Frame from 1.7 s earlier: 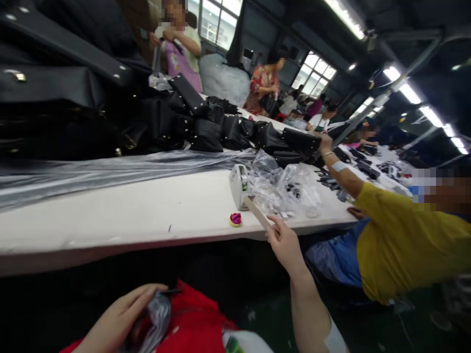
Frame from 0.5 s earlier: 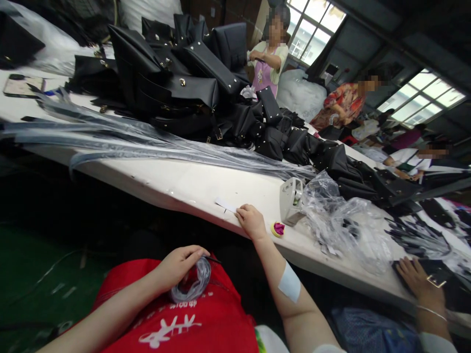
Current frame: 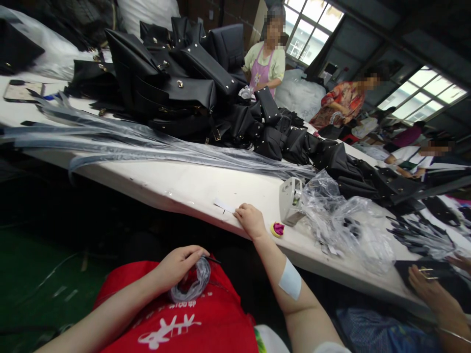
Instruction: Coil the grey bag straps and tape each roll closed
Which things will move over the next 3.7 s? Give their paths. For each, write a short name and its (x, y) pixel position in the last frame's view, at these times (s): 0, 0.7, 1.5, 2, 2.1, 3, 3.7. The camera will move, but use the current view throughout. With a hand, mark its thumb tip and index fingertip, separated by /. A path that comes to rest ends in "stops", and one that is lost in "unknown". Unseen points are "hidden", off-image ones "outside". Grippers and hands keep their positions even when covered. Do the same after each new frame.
grey plastic-sleeved bag strap: (191, 280) (191, 282) (177, 282) (176, 283) (177, 284) (184, 291) (191, 291)
white and tan paper strip: (229, 210) (230, 206) (196, 274) (196, 289) (192, 288) (195, 260) (205, 260)
left hand: (204, 251)/(208, 257) (204, 252)/(209, 259) (179, 254)/(187, 254) (177, 255)/(186, 253) (178, 256)/(188, 253) (192, 265)/(191, 273) (207, 261)/(199, 274)
right hand: (235, 214)/(236, 216) (239, 211)/(236, 210) (200, 274)/(193, 280) (183, 286)/(187, 287) (181, 285)/(186, 286) (190, 258)/(191, 266) (208, 258)/(207, 271)

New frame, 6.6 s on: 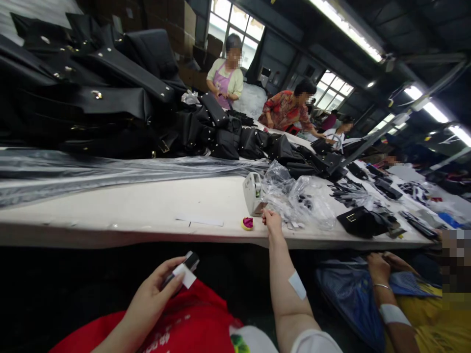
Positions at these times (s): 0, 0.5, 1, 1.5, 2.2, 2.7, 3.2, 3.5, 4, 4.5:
grey plastic-sleeved bag strap: (180, 272) (173, 269) (161, 276) (161, 281) (157, 273) (167, 264) (158, 279) (162, 286) (185, 289) (185, 276)
white and tan paper strip: (185, 276) (180, 268) (167, 273) (166, 273) (160, 266) (173, 267) (161, 264) (157, 271) (181, 276) (180, 268)
left hand: (185, 272)/(184, 261) (176, 269)/(178, 259) (165, 272)/(166, 261) (164, 270)/(168, 262) (156, 267)/(159, 259) (166, 275)/(171, 257) (155, 264)/(165, 263) (161, 268)/(164, 268) (186, 277)/(190, 270) (183, 273)/(184, 263)
right hand: (263, 208)/(261, 212) (225, 236)/(224, 241) (176, 268)/(176, 280) (172, 275)/(172, 287) (172, 277)/(169, 283) (169, 270)/(171, 270) (169, 274)/(166, 275) (211, 232)/(210, 230) (263, 195)/(262, 201) (262, 212)/(264, 218)

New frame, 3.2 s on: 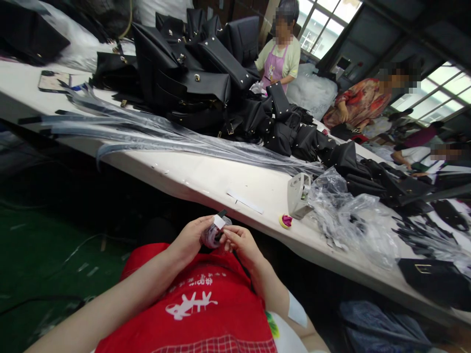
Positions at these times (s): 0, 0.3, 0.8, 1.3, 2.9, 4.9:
grey plastic-sleeved bag strap: (215, 232) (216, 239) (231, 250) (231, 240) (217, 234) hidden
white and tan paper strip: (219, 223) (214, 226) (229, 239) (229, 232) (216, 231) hidden
left hand: (217, 220)/(220, 223) (219, 226)/(218, 227) (235, 241)/(234, 237) (232, 237)/(230, 229) (219, 223)/(218, 224) (192, 156)/(193, 153)
right hand: (224, 232)/(218, 232) (260, 214)/(257, 212) (313, 199)/(309, 204) (306, 215)/(306, 222) (220, 236)/(222, 243) unknown

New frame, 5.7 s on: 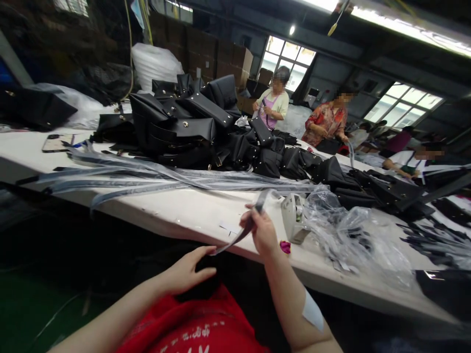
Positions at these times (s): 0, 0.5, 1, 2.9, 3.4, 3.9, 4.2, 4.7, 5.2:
grey plastic-sleeved bag strap: (256, 204) (192, 252) (192, 268) hidden (124, 233) (166, 263) (135, 260) (173, 258) (146, 230)
left hand: (209, 267)/(217, 249) (207, 258)/(209, 269) (158, 238)/(171, 248) unknown
right hand: (253, 211)/(248, 210) (209, 258)/(201, 246) (210, 269)/(215, 281) unknown

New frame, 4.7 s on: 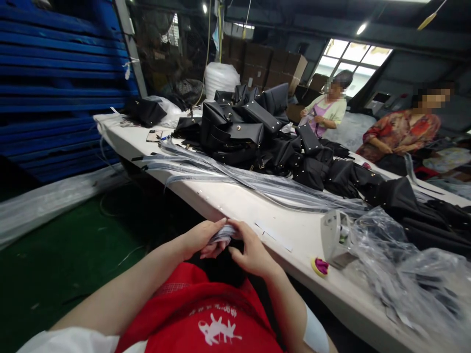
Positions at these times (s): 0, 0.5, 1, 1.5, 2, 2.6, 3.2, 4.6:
grey plastic-sleeved bag strap: (223, 234) (208, 207) (222, 234) (202, 198) (228, 227) (225, 252) (230, 283) (226, 283)
white and tan paper strip: (273, 237) (273, 237) (273, 237) (273, 237) (273, 237) (273, 237) (273, 237) (239, 262)
left hand: (226, 218)/(223, 249) (199, 188)/(213, 195) (228, 224)/(216, 248) (190, 180)/(203, 185) (235, 234)/(227, 242) (227, 227)/(229, 252) (236, 263)/(238, 268) (232, 264)/(234, 268)
right hand: (234, 246)/(229, 222) (207, 260)/(198, 259) (233, 228)/(230, 223) (219, 243)/(215, 253) (247, 227)/(229, 245) (236, 245)/(227, 248) (253, 248)/(252, 252) (254, 282)/(244, 275)

